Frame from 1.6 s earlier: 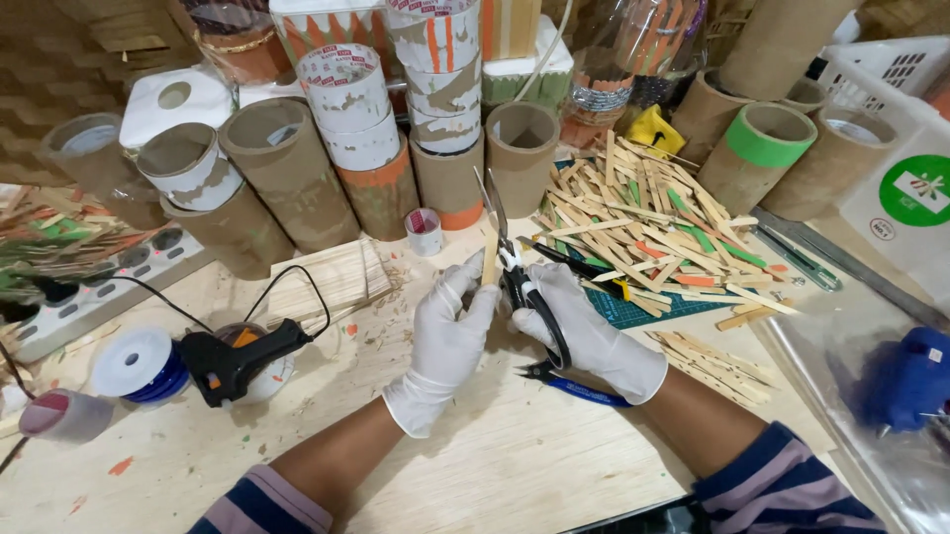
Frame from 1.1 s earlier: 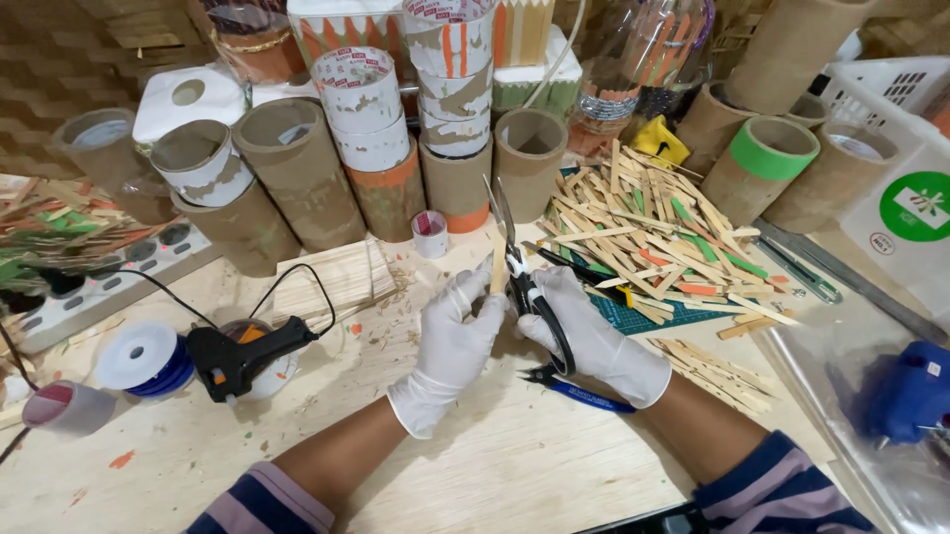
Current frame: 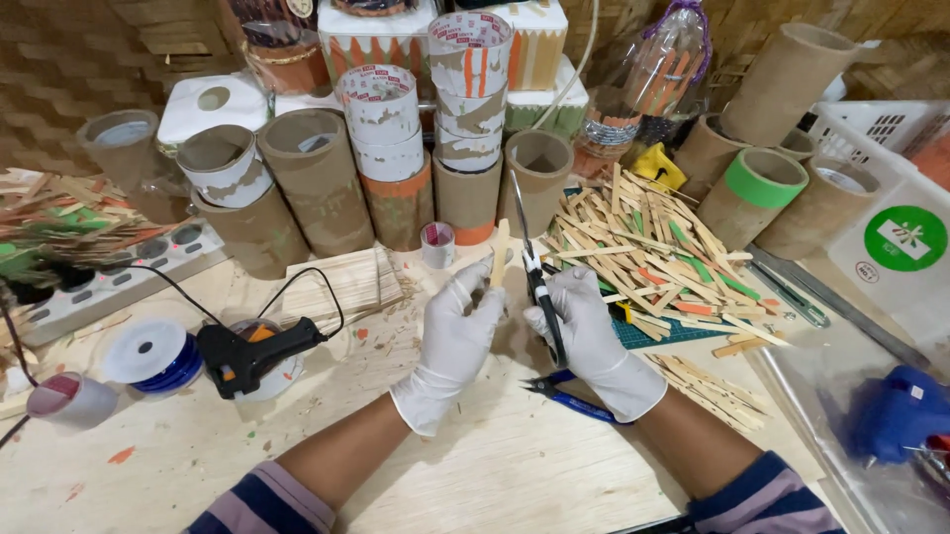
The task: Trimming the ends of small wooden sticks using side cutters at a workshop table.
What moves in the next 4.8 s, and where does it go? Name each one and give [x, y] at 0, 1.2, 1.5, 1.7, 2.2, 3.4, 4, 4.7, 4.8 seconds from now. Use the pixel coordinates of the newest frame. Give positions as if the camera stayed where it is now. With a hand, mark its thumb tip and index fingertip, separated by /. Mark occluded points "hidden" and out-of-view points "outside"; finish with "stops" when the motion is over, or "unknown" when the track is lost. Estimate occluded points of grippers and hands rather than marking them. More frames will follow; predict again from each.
black and white scissors: [534, 276] [533, 285] [528, 288] [530, 288] [530, 288] [528, 290] [529, 287] [578, 241] [585, 239]
flat wooden craft stick: [497, 264] [505, 285] [505, 288] [505, 291] [506, 290] [503, 288] [504, 284] [526, 312] [530, 312]
left hand: [497, 291]/[500, 262] [507, 283]/[503, 266] [509, 286]/[503, 264] [509, 286]/[503, 264] [508, 291]/[501, 265] [507, 290]/[502, 260] [503, 290]/[498, 263] [535, 305]/[529, 293] [531, 300]/[530, 296]
right hand: [525, 314]/[547, 324] [510, 328]/[517, 320] [513, 333]/[517, 321] [515, 336]/[517, 320] [516, 347]/[514, 321] [515, 345]/[520, 329] [525, 345]/[542, 347] [536, 285]/[544, 295] [541, 283]/[550, 294]

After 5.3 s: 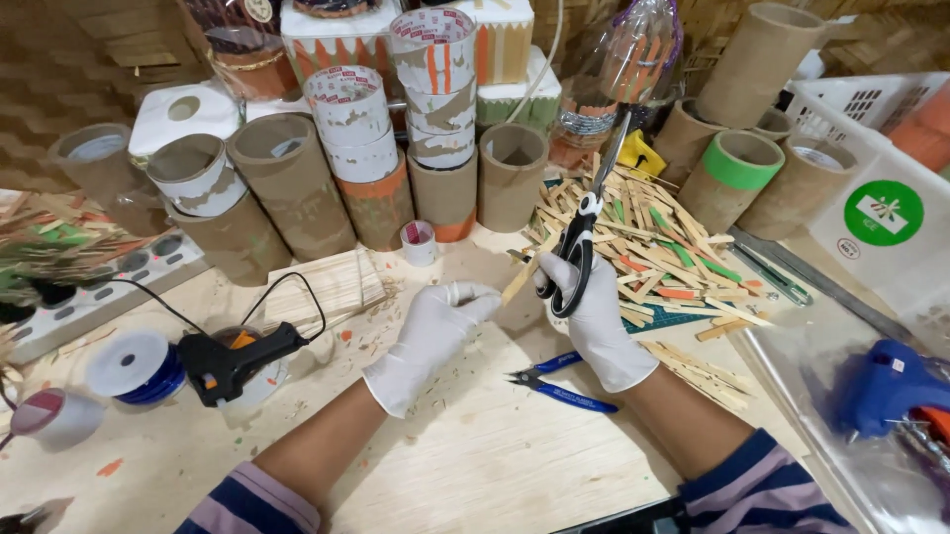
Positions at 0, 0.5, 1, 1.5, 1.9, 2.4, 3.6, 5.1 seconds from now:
black and white scissors: [586, 215] [514, 284] [496, 298] stops
flat wooden craft stick: [530, 268] [456, 181] [497, 203] stops
left hand: [498, 301]/[502, 295] [440, 237]/[439, 226] [474, 254]/[466, 245] [473, 262]/[466, 253] [474, 261]/[469, 256] [466, 259]/[467, 265] [479, 268]/[477, 266] [475, 265]/[469, 251]
right hand: [535, 253]/[542, 266] [475, 336]/[485, 317] [472, 362]/[486, 321] [478, 359]/[490, 320] [481, 363]/[493, 326] [486, 353]/[498, 326] [480, 354]/[505, 345] [493, 357]/[501, 342]

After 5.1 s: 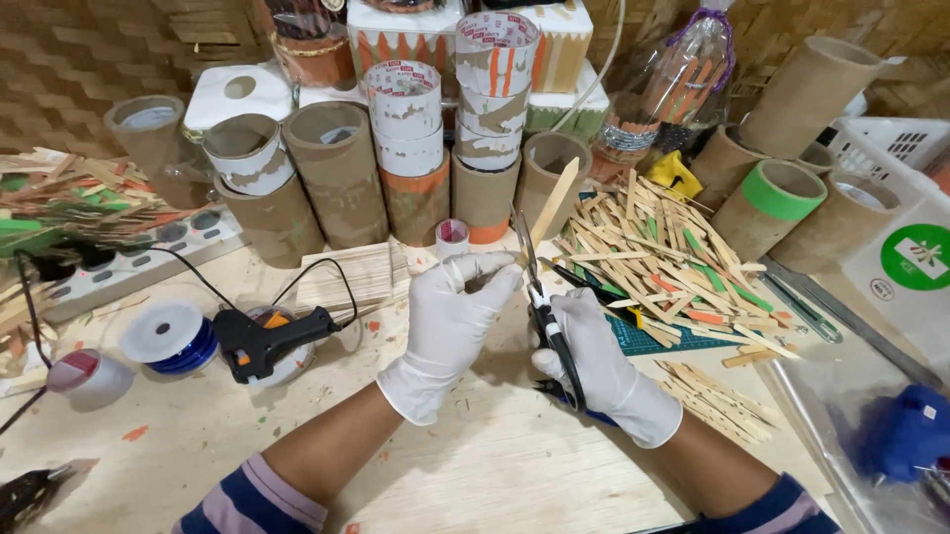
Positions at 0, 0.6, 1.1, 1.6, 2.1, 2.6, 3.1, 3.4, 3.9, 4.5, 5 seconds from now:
flat wooden craft stick: [551, 208] [551, 205] [537, 205] [537, 223] [522, 227] [528, 242] [529, 244] [531, 244] [531, 245] [531, 240] [517, 232]
right hand: [527, 362]/[531, 348] [531, 364]/[547, 354] [519, 361]/[550, 345] [512, 359]/[534, 338] [509, 361]/[525, 343] [511, 355]/[522, 341] [516, 354]/[520, 342] [517, 352]/[518, 341] [521, 349]/[528, 330] [532, 358]/[542, 346] [528, 363]/[542, 342]

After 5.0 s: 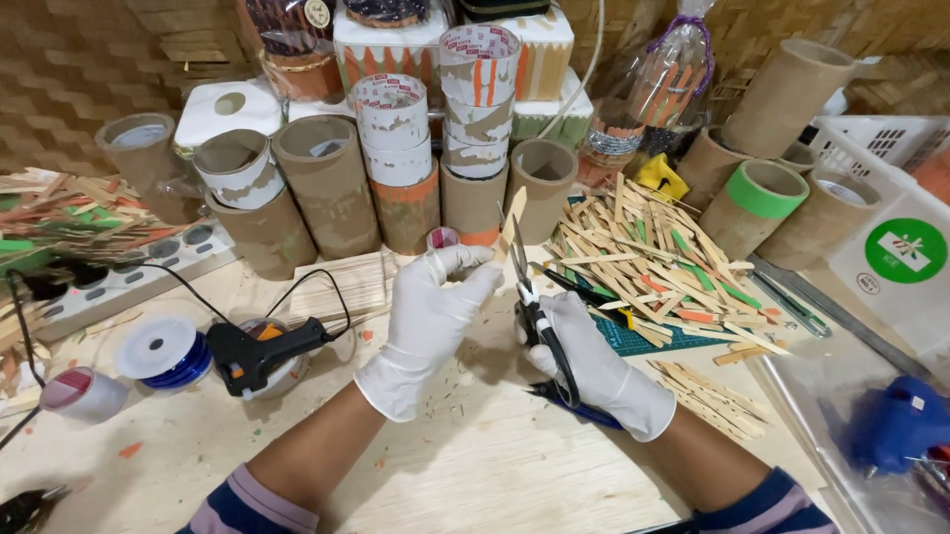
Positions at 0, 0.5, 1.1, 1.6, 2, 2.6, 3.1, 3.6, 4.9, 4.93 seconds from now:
flat wooden craft stick: [505, 239] [520, 249] [518, 250] [522, 247] [483, 232] [498, 260] [493, 270] [493, 278] [487, 298] [485, 299]
left hand: [508, 269]/[501, 258] [515, 273]/[511, 259] [514, 276]/[510, 259] [517, 279]/[512, 266] [481, 259]/[482, 252] [497, 269]/[494, 257] [502, 260]/[494, 249] [508, 270]/[500, 255] [499, 278]/[496, 269] [499, 278]/[497, 268]
right hand: [519, 367]/[534, 346] [525, 368]/[540, 348] [531, 368]/[543, 350] [530, 369]/[542, 352] [503, 369]/[534, 340] [508, 356]/[531, 350] [508, 354]/[533, 353] [506, 353]/[530, 350] [513, 358]/[526, 353] [514, 359]/[526, 354]

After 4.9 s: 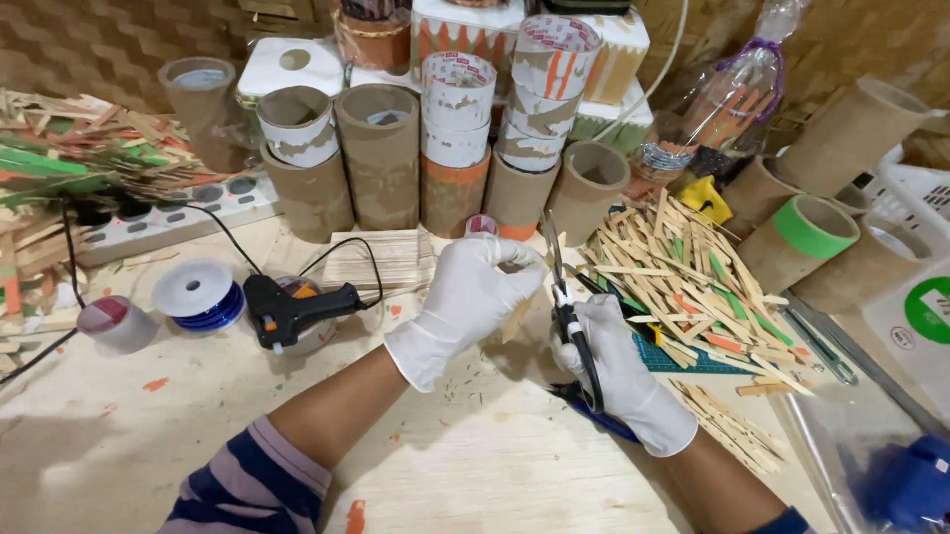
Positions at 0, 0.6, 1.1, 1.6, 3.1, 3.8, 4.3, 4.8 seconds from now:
right hand: [549, 356]/[557, 353] [554, 359]/[567, 356] [551, 365]/[560, 343] [547, 350]/[569, 318] [554, 358]/[562, 347] [540, 352]/[564, 347] [536, 358]/[570, 342] [534, 360]/[573, 339]

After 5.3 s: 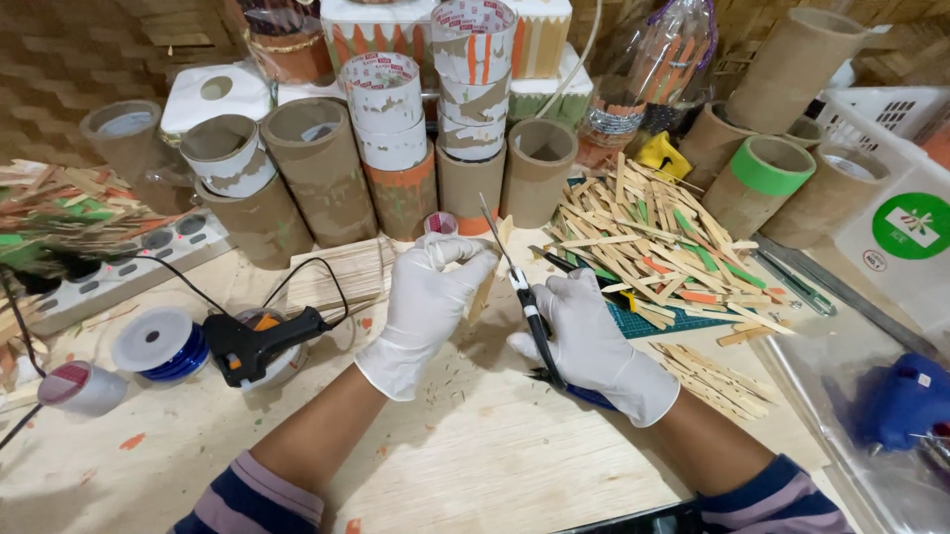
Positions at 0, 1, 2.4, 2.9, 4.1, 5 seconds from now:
black and white scissors: [521, 286] [526, 288] [567, 249] [588, 234] [528, 269] [526, 273]
flat wooden craft stick: [491, 270] [491, 269] [503, 304] [507, 247] [484, 200] [514, 206]
left hand: [499, 258]/[496, 245] [498, 254]/[493, 243] [502, 304]/[501, 300] [509, 279]/[499, 275] [491, 252]/[495, 247] [506, 258]/[492, 240]
right hand: [506, 351]/[541, 324] [520, 342]/[547, 328] [522, 313]/[539, 295] [530, 287]/[548, 275] [510, 319]/[524, 325] [517, 323]/[530, 322]

